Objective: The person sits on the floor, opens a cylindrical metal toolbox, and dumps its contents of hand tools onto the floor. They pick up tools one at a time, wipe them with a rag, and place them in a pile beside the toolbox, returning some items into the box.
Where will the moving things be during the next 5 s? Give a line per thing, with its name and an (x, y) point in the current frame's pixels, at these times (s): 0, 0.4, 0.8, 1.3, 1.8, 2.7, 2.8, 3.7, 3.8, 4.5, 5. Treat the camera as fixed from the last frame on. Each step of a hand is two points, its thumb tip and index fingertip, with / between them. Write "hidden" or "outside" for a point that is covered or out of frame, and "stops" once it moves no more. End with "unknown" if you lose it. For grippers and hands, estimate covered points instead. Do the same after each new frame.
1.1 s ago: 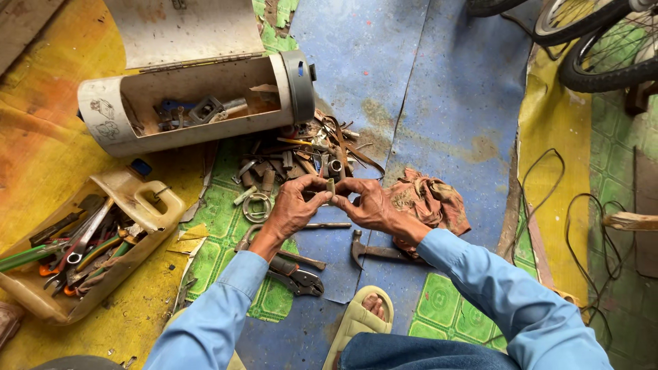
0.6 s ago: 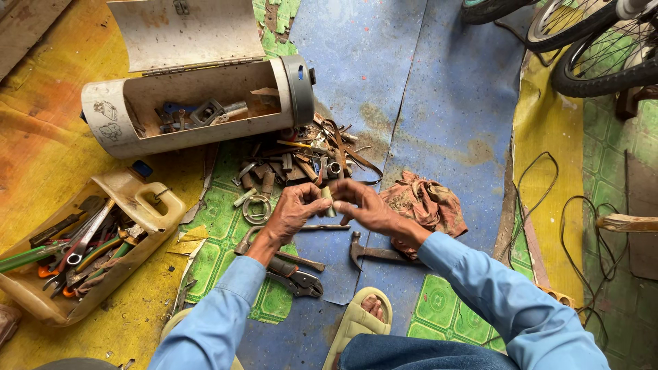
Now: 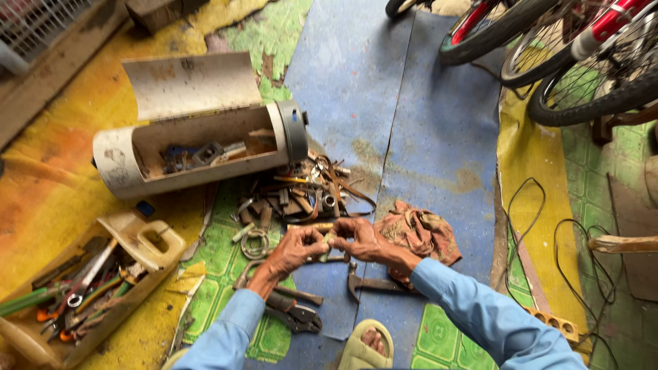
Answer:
small pale plastic tube: (329, 239) (331, 236) (332, 234) (340, 238) (337, 236) (324, 244) (324, 247) (398, 237) (404, 242) hidden hidden
left hand: (327, 247)/(320, 252) (328, 242)/(325, 238) (333, 235)/(333, 238) (338, 238)/(336, 231) (337, 238)/(331, 232) (320, 244)/(317, 236) (320, 246)/(316, 238) (325, 242)/(322, 241) (326, 241)/(323, 239) (337, 231)/(330, 229) (332, 230)/(327, 229)
right hand: (331, 242)/(336, 242) (332, 235)/(333, 237) (338, 231)/(339, 232) (348, 237)/(351, 238) (345, 233)/(347, 232) (331, 246)/(335, 241) (333, 248)/(337, 244) (403, 239)/(403, 240) (410, 244)/(410, 244) outside (528, 213)/(531, 204)

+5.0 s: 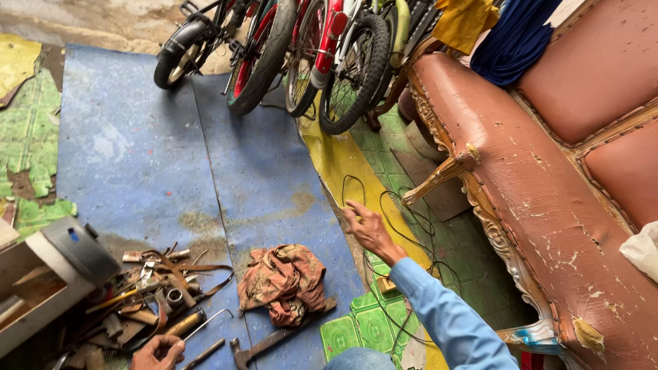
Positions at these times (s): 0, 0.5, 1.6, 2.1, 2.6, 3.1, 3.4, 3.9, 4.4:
dirty reddish rag: (283, 283) (283, 283) (283, 283) (271, 288) (197, 313) (225, 266) (214, 285) (272, 237) (307, 265)
thick brass-colored tube tool: (181, 328) (181, 328) (161, 327) (170, 319) (195, 304) (222, 287) (155, 293) (17, 306) outside
left hand: (193, 324)/(188, 326) (135, 349)/(126, 351) (153, 366)/(140, 357) (184, 346)/(178, 348) (209, 316)/(199, 311) (214, 303)/(230, 296) (203, 314)/(222, 302) (20, 327)/outside outside
right hand: (343, 210)/(345, 201) (230, 257)/(235, 248) (153, 351)/(150, 337) (267, 277)/(267, 261) (211, 304)/(220, 278) (232, 241)/(223, 236) (212, 281)/(209, 274) (260, 222)/(254, 191) (290, 265)/(292, 233)

